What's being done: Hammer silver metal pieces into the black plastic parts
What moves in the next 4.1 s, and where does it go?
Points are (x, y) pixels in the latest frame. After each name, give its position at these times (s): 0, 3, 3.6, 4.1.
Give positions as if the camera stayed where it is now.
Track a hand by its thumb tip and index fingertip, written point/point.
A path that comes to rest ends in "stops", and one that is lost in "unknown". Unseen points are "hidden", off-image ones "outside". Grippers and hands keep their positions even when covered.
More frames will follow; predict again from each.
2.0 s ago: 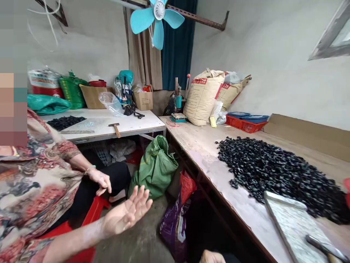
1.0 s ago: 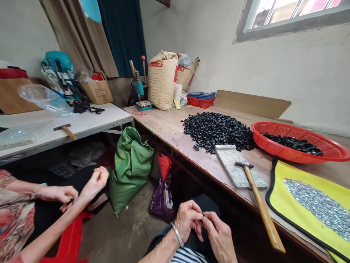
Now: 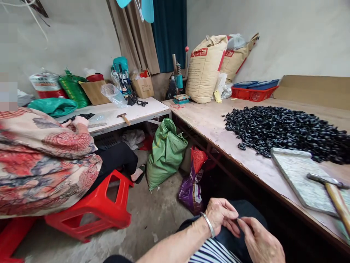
small black plastic part: (242, 147) (242, 147) (247, 146) (254, 170)
left hand: (240, 215)/(235, 213) (252, 247)/(255, 245) (253, 243)/(251, 238) (236, 180)/(239, 180)

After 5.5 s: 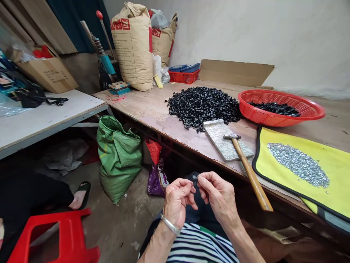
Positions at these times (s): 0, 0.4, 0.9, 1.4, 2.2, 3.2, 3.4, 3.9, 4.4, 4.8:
small black plastic part: (195, 178) (194, 180) (194, 182) (197, 183) (223, 172) (208, 177) (207, 178) (209, 181) (217, 183) (218, 184)
tiny silver metal piece: hidden hidden hidden hidden (255, 182) (209, 177) (209, 177) (210, 180) (218, 184) (220, 185)
left hand: (192, 182)/(192, 184) (193, 180)/(194, 181) (195, 184)/(192, 181) (198, 183)/(193, 180) (229, 173)/(218, 169) (213, 179)/(207, 176) (211, 179)/(206, 177) (213, 183)/(210, 181) (221, 184)/(217, 182) (222, 186)/(217, 184)
right hand: (199, 175)/(198, 182) (199, 194)/(192, 184) (285, 167)/(279, 163) (298, 158)/(295, 161) (262, 179)/(262, 183) (212, 179)/(213, 177) (209, 179)/(211, 178) (213, 183)/(215, 184) (222, 187)/(224, 187) (222, 187)/(225, 188)

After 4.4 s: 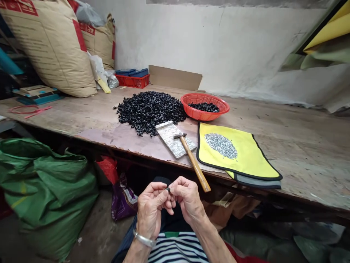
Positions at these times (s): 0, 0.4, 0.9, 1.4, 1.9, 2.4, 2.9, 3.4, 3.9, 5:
wooden-handled hammer: (192, 158) (192, 158) (192, 158) (197, 161) (195, 150) (191, 151) (190, 150) (188, 154) (190, 151) (196, 150)
small black plastic part: (168, 189) (169, 190) (168, 162) (170, 150) stops
tiny silver metal piece: (169, 189) (170, 190) (170, 162) (171, 150) stops
left hand: (170, 189)/(168, 188) (171, 191)/(168, 190) (168, 162)/(165, 163) (172, 150)/(168, 150) (172, 150)/(168, 149) (171, 150)/(168, 150) stops
right hand: (172, 191)/(174, 190) (172, 191)/(175, 190) (183, 157)/(184, 159) (187, 154)/(191, 154) (192, 151)/(194, 156) (192, 154)/(189, 148) (190, 155)/(188, 147) (191, 157)/(187, 148) (190, 157)/(188, 147) (191, 157)/(189, 145)

